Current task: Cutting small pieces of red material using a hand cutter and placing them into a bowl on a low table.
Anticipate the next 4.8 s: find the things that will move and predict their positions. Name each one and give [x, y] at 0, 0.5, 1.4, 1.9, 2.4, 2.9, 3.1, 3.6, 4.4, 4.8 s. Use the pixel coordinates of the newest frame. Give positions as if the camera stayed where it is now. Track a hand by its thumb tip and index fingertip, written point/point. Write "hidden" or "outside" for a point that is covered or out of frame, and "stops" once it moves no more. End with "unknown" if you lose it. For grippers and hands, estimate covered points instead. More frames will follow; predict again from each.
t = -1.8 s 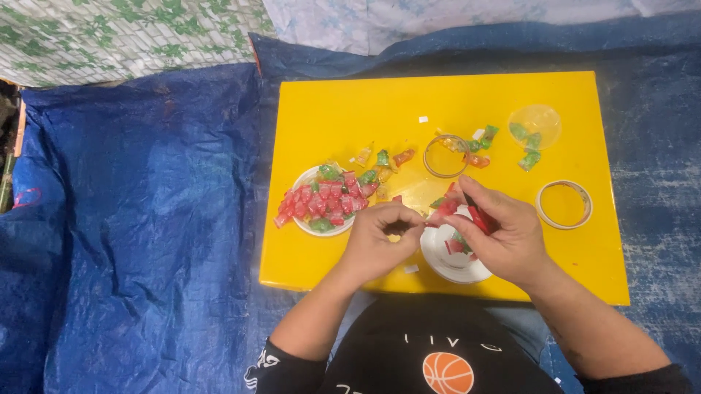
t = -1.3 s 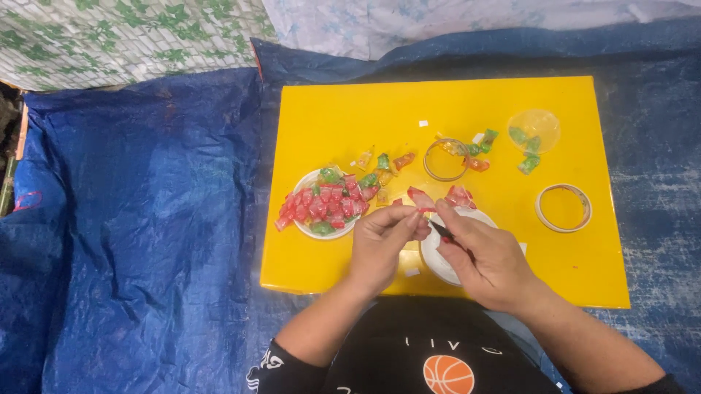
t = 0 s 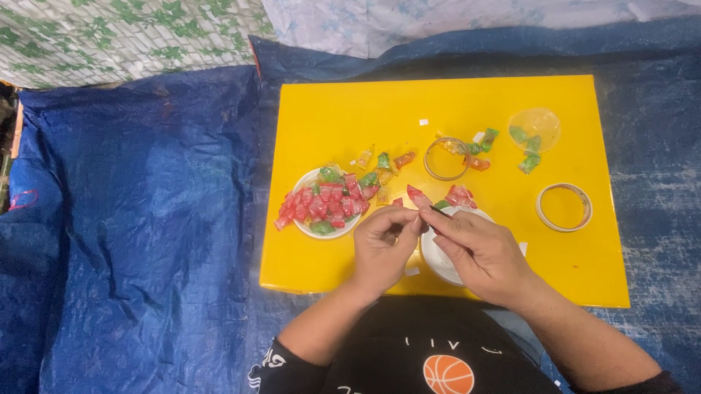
red-handled thread snips: [444, 222] [447, 232] [442, 233] [444, 233] [440, 232] [450, 240] [451, 239] [508, 216] [547, 210] [537, 202]
red wrapped candy: [419, 198] [421, 199] [416, 201] [420, 200] [416, 202] [413, 207] [416, 206] [402, 201] [415, 229] [419, 238]
left hand: [422, 222]/[422, 216] [420, 224]/[421, 218] [420, 224]/[419, 218] [421, 224]/[422, 218] [416, 224]/[417, 220] [417, 228]/[417, 224] [417, 227]/[416, 224] [395, 225]/[396, 219] [392, 245]/[384, 243] [401, 241]/[387, 250]
right hand: [444, 239]/[424, 209] [460, 238]/[432, 214] [448, 243]/[424, 212] [450, 243]/[424, 213] [443, 239]/[420, 209] [457, 234]/[426, 215] [460, 233]/[427, 213] [505, 235]/[506, 174] [522, 209]/[524, 208] [512, 203]/[513, 206]

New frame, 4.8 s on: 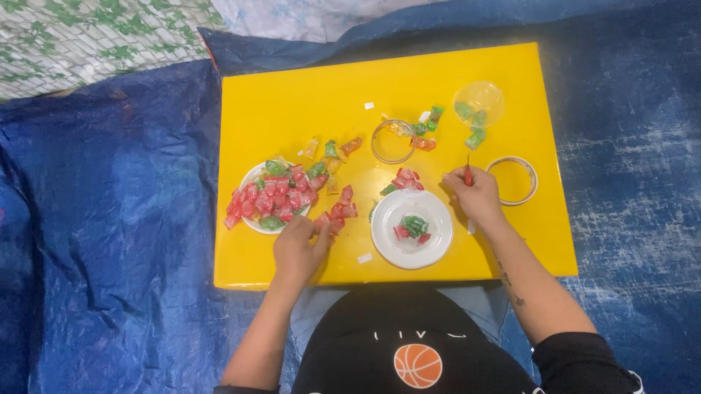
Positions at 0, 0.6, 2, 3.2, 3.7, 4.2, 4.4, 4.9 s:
red-handled thread snips: [468, 174] [441, 159] [403, 160] [394, 161] [408, 156] [412, 153] [412, 152] [405, 153]
red wrapped candy: [323, 221] hidden [295, 253] stops
red wrapped candy: hidden hidden [376, 165] [356, 175] [347, 178] [349, 171] stops
left hand: [330, 225]/[318, 235] [403, 177]/[405, 166] [376, 176]/[373, 155] [355, 185]/[359, 168] [347, 180]/[350, 168] [344, 169]/[348, 160] [346, 171]/[350, 162] [349, 174]/[350, 161]
right hand: [445, 177]/[446, 180] [424, 165]/[427, 172] [385, 179]/[390, 164] [382, 176]/[387, 173] [391, 176]/[393, 167] [397, 170]/[397, 163] [400, 167]/[401, 163] [400, 165]/[406, 164]

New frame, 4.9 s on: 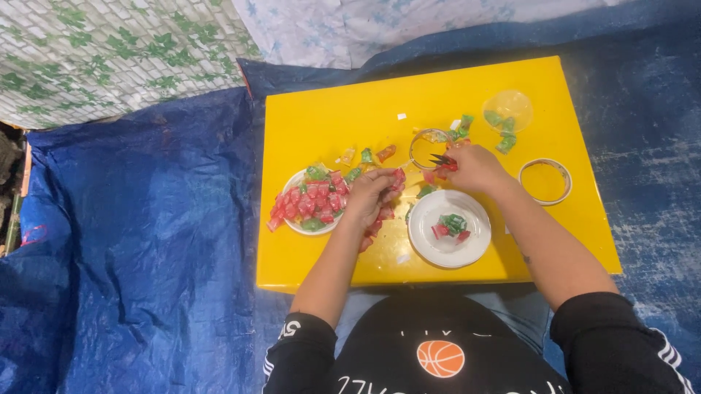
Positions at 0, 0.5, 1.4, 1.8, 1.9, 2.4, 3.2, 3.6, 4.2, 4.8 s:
red-handled thread snips: [446, 162] [455, 155] [448, 155] [463, 137] [460, 146] [490, 138] [444, 187] [457, 199] [453, 237] [469, 235]
red wrapped candy: [396, 178] [406, 167] [403, 174] [397, 183] [394, 180] [378, 195] hidden hidden [374, 194] [374, 194]
red wrapped candy: [444, 172] hidden hidden hidden hidden [454, 144] [397, 192] [404, 189] [399, 207] [411, 219]
red wrapped candy: [429, 176] [432, 177] [435, 164] [444, 163] [446, 163] [459, 162] [414, 168] [387, 172] [408, 194] [432, 219]
thin white tape strip: [407, 164] [408, 162] [410, 158] [421, 145] [424, 141] [441, 122] [392, 187] [421, 173] [453, 201] [483, 220]
left hand: [395, 179]/[394, 170] [398, 160]/[396, 161] [397, 172]/[399, 159] [390, 182]/[393, 167] [387, 185]/[390, 166] [375, 197]/[378, 188] [400, 197]/[404, 192] [404, 205]/[399, 179] [414, 215]/[408, 190] [420, 227]/[416, 205]
right hand: [441, 173]/[446, 173] [444, 172]/[449, 162] [435, 167]/[438, 162] [451, 153]/[458, 145] [451, 165]/[457, 152] [455, 147]/[463, 140] [414, 190]/[413, 182] [421, 192]/[424, 188] [417, 218]/[420, 219] [443, 210]/[446, 214]

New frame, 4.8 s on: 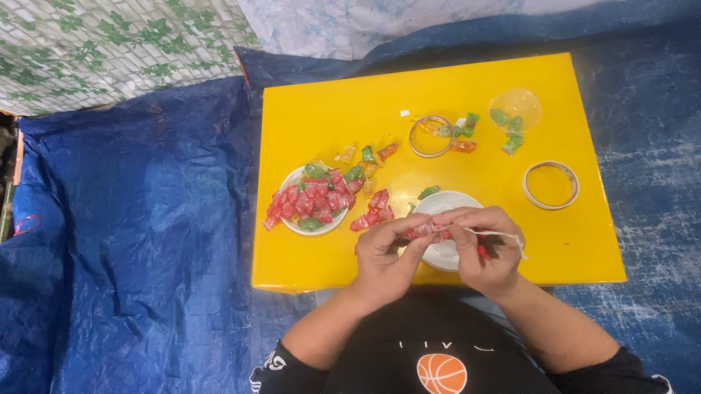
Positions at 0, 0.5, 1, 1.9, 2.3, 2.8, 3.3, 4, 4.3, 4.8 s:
red-handled thread snips: [483, 250] [490, 219] [495, 208] [472, 142] [474, 161] [477, 175] [495, 158] [458, 219] [456, 218] [434, 228]
red wrapped candy: [421, 230] [425, 230] [424, 226] [379, 203] [393, 204] [391, 201] [386, 197] [395, 214] stops
red wrapped candy: [444, 233] [458, 230] [466, 232] [438, 166] [449, 185] [450, 179] stops
thin white tape strip: [498, 234] [492, 203] [496, 194] [453, 138] [454, 157] [456, 159] [462, 160] stops
left hand: [430, 239]/[426, 215] [432, 243]/[428, 220] [427, 241]/[423, 219] [382, 214]/[380, 194] [380, 216]/[383, 196] [377, 213]/[380, 194] [377, 213]/[381, 200] [396, 226]/[387, 207] stops
right hand: [455, 221]/[459, 226] [461, 210]/[459, 211] [463, 200]/[460, 201] [450, 152]/[457, 146] [469, 171]/[478, 173] [487, 179]/[476, 165] [485, 166]/[486, 157] [428, 225]/[417, 218] [425, 224]/[414, 210] [440, 239]/[419, 211]

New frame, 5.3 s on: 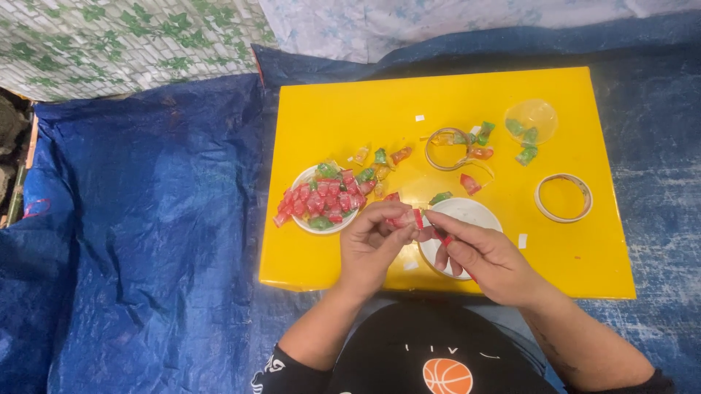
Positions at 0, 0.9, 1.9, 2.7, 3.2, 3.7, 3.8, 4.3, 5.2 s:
red-handled thread snips: [445, 239] [473, 222] [465, 235] [470, 245] [466, 253] [471, 249] stops
red wrapped candy: [407, 220] [408, 221] [413, 222] [425, 214] [430, 215] [434, 217] [435, 217] [431, 214] [436, 223]
left hand: [412, 232]/[403, 211] [422, 230]/[409, 213] [426, 233]/[413, 212] [423, 230]/[429, 225] [433, 233]/[436, 221] [432, 234]/[436, 222] [430, 233]/[435, 222] [424, 233]/[435, 226] [430, 236]/[439, 230]
right hand: [458, 248]/[430, 217] [447, 228]/[442, 214] [442, 235]/[428, 227] [445, 229]/[436, 232] [451, 238]/[442, 236] [451, 241]/[442, 238] [451, 240]/[442, 237] [447, 239]/[439, 229] [451, 245]/[447, 242]

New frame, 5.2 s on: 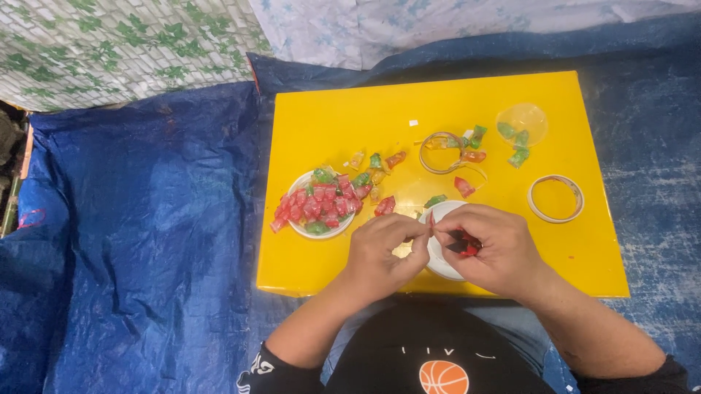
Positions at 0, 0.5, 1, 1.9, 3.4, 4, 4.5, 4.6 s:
red-handled thread snips: [464, 245] [462, 249] [463, 249] [473, 243] [491, 215] stops
left hand: [422, 235]/[431, 229] [423, 233]/[432, 229] [424, 237]/[430, 232] [418, 231]/[423, 229] [417, 236]/[422, 234] [417, 239]/[423, 238] stops
right hand: [443, 244]/[438, 241] [443, 245]/[438, 240] [443, 248]/[437, 242] [447, 237]/[437, 236] [453, 223]/[441, 212] stops

